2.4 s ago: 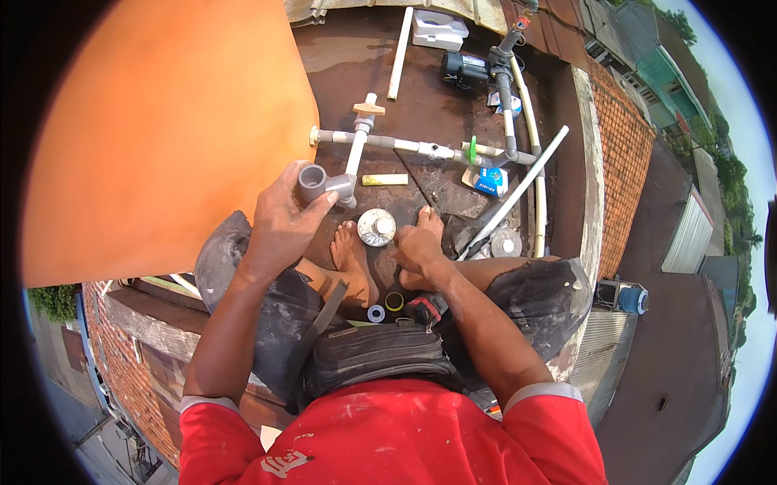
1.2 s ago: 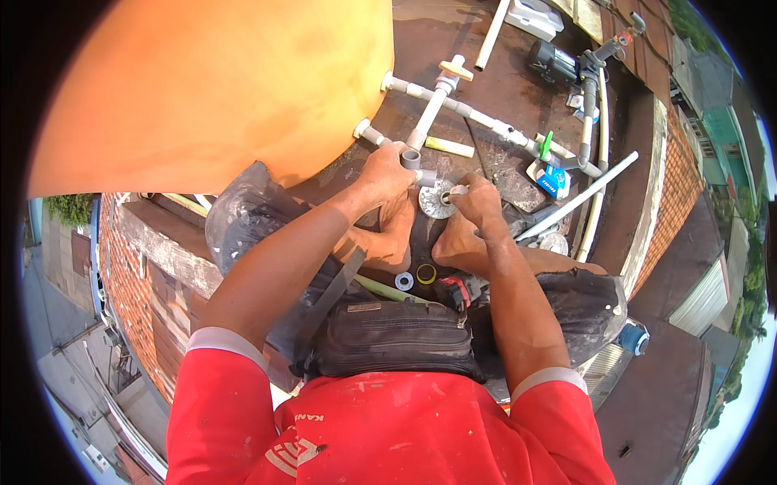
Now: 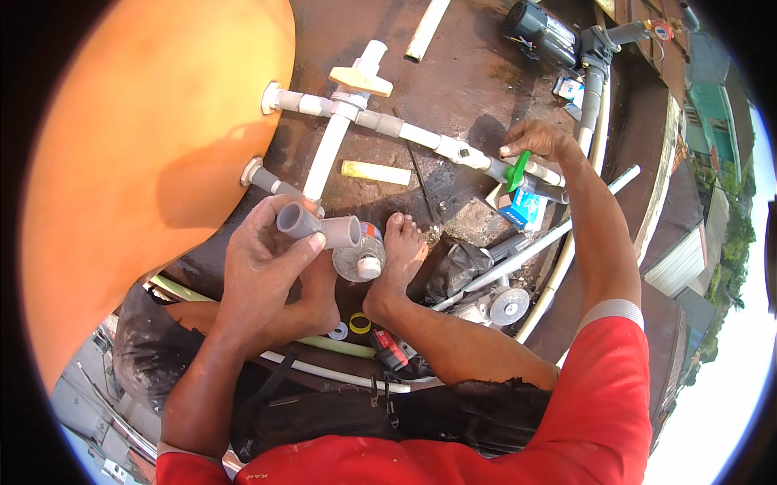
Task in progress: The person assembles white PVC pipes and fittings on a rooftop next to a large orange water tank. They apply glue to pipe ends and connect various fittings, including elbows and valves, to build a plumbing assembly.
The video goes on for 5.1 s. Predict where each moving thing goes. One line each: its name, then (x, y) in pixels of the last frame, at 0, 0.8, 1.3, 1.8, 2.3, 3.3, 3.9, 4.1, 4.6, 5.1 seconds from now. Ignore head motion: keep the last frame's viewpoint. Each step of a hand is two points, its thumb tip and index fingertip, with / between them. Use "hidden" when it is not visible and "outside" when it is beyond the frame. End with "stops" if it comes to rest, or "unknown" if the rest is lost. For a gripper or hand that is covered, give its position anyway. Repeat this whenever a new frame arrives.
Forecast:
grey PVC elbow fitting: (316, 227) (309, 218) (314, 232) (319, 235) (315, 221) (306, 196) (315, 192) (350, 207) (332, 212) (329, 201)
white glue can cap with applicator brush: (369, 267) (369, 267) (372, 257) (384, 260) (423, 258) (413, 277) (381, 258) (385, 252) (433, 256) (408, 261)
left hand: (315, 239)/(311, 210) (311, 230)/(304, 209) (312, 240)/(308, 218) (313, 242)/(314, 217) (310, 231)/(310, 211) (305, 205)/(301, 181) (311, 206)/(307, 172) (342, 222)/(336, 183) (326, 218)/(321, 189) (328, 210)/(326, 187)
right hand: (500, 157)/(504, 152) (389, 224)/(420, 221) (378, 252)/(385, 229) (387, 254)/(389, 234) (425, 240)/(433, 231) (406, 257)/(432, 231) (385, 249)/(393, 230) (389, 245)/(394, 227) (436, 232)/(438, 228) (402, 244)/(422, 216)

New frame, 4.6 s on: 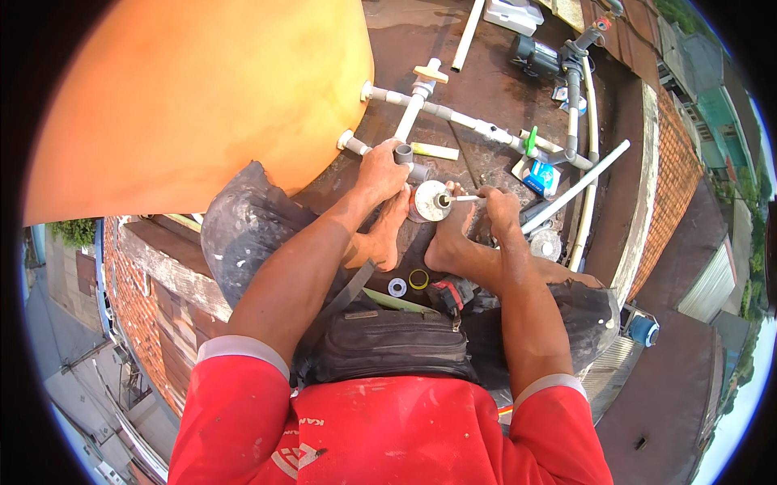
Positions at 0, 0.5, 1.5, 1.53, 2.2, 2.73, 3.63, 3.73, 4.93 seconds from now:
grey PVC elbow fitting: (409, 162) (407, 154) (408, 141) (406, 143) (408, 127) (414, 126) (408, 132) (410, 130) (564, 178)
white glue can cap with applicator brush: (481, 196) (468, 154) (449, 158) (449, 158) (460, 197) (444, 206) (534, 113) (533, 113) (526, 105)
left hand: (405, 164)/(402, 147) (408, 157)/(405, 147) (409, 143)/(404, 130) (407, 144)/(401, 130) (408, 130)/(397, 112) (409, 128)/(403, 111) (405, 134)/(401, 116) (406, 134)/(402, 116) (564, 177)/(565, 170)
right hand: (481, 187)/(482, 190) (462, 163)/(473, 150) (452, 163)/(457, 137) (453, 165)/(460, 141) (452, 200)/(465, 188) (440, 209)/(449, 194) (533, 111)/(541, 111) (532, 109)/(540, 108) (522, 101)/(525, 96)

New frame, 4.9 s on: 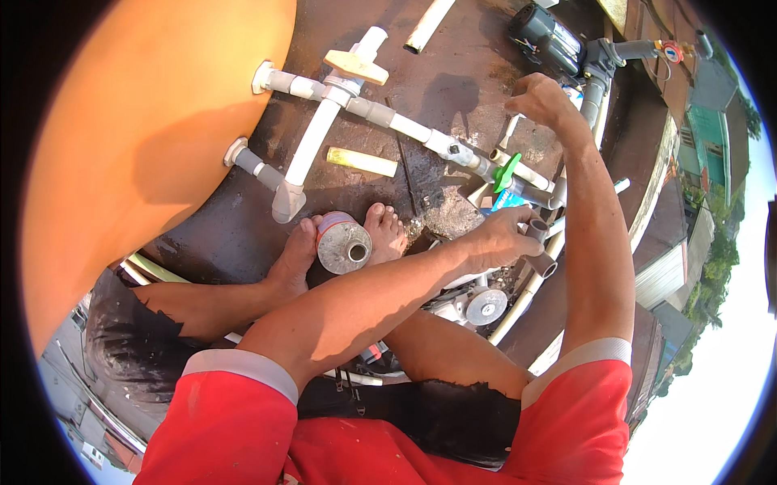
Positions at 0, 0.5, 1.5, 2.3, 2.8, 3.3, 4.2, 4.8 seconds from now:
grey PVC elbow fitting: (537, 245) (545, 192) (555, 204) (541, 225) (374, 91) (347, 73) (361, 84) (371, 82)
white glue can cap with applicator brush: (516, 112) (508, 117) (510, 121) (534, 144) (412, 279) (363, 240) (544, 139) (524, 130)
left hand: (537, 247)/(542, 229) (560, 206)/(561, 184) (565, 211)/(570, 188) (546, 237)/(552, 218) (378, 110)/(386, 75) (344, 88)/(354, 45) (364, 91)/(369, 59) (377, 89)/(381, 61)
right hand: (511, 102)/(517, 92) (497, 113)/(507, 114) (509, 125)/(506, 110) (537, 153)/(533, 129) (411, 280)/(432, 256) (361, 244)/(374, 216) (543, 132)/(551, 134) (518, 119)/(529, 118)

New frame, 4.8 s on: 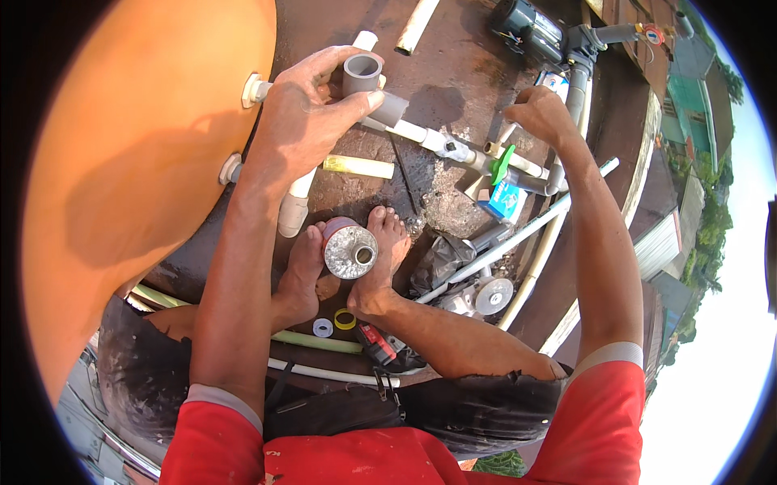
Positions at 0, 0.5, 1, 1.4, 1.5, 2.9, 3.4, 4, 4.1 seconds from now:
grey PVC elbow fitting: (369, 87) (365, 91) (373, 93) (383, 33) (419, 38) (470, 120) (469, 133) (461, 127) (460, 129)
white glue can cap with applicator brush: (516, 121) (497, 113) (494, 97) (413, 239) (395, 253) (365, 255) stops
left hand: (377, 94)/(377, 65) (375, 97)/(374, 65) (382, 100)/(382, 68) (395, 49)/(396, 21) (419, 53)/(424, 22) (473, 127)/(471, 108) (471, 142)/(463, 124) (459, 134)/(460, 119) (458, 135)/(459, 119)
right hand: (509, 111)/(519, 108) (488, 106)/(497, 103) (486, 94)/(494, 92) (417, 251)/(410, 213) (391, 260)/(384, 231) (562, 136)/(568, 130) (515, 170)/(523, 160) stops

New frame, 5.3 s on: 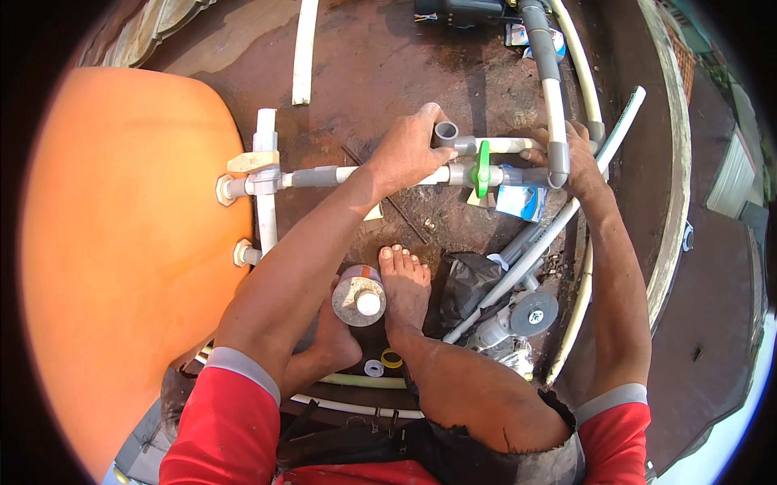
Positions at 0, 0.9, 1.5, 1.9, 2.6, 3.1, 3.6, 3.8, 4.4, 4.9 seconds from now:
left hand: (450, 150)/(443, 129) (459, 154)/(452, 135) (459, 163)/(453, 145) (461, 158)/(455, 144) (461, 161)/(458, 145) (460, 160)/(457, 144) (460, 160)/(456, 144) (464, 163)/(462, 139) (315, 177)/(311, 182) (210, 350)/(212, 339)
right hand: (524, 155)/(531, 136) (526, 158)/(533, 137) (527, 157)/(534, 139) (527, 157)/(533, 138) (524, 159)/(532, 139) (523, 156)/(532, 137) (524, 155)/(531, 136) (528, 158)/(531, 123) (616, 283)/(617, 288) (542, 369)/(544, 374)

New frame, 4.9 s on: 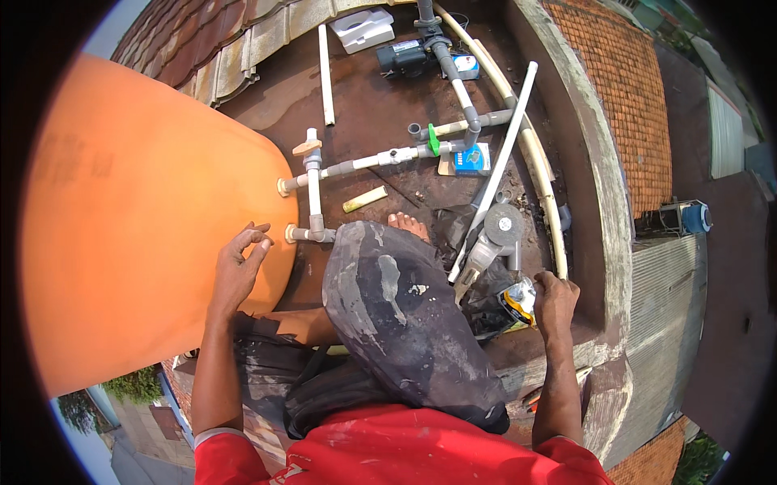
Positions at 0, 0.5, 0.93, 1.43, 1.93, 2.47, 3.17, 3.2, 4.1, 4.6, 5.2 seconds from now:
left hand: (265, 245)/(268, 245) (235, 294)/(237, 288) (243, 292)/(243, 283) (246, 284)/(251, 281) (330, 108)/(320, 108) (326, 122)/(317, 124) (316, 124)/(308, 123) (310, 127)/(304, 127) (294, 283)/(291, 272) (298, 289)/(294, 274) (296, 280)/(299, 280)
right hand: (536, 281)/(542, 287) (516, 303)/(518, 302) (451, 280)/(478, 282) (451, 281)/(475, 279) (462, 290)/(477, 283) (501, 288)/(503, 296) (525, 291)/(526, 293) (527, 291)/(528, 292) (418, 149)/(402, 129) (438, 130)/(435, 101) (453, 131)/(449, 93)

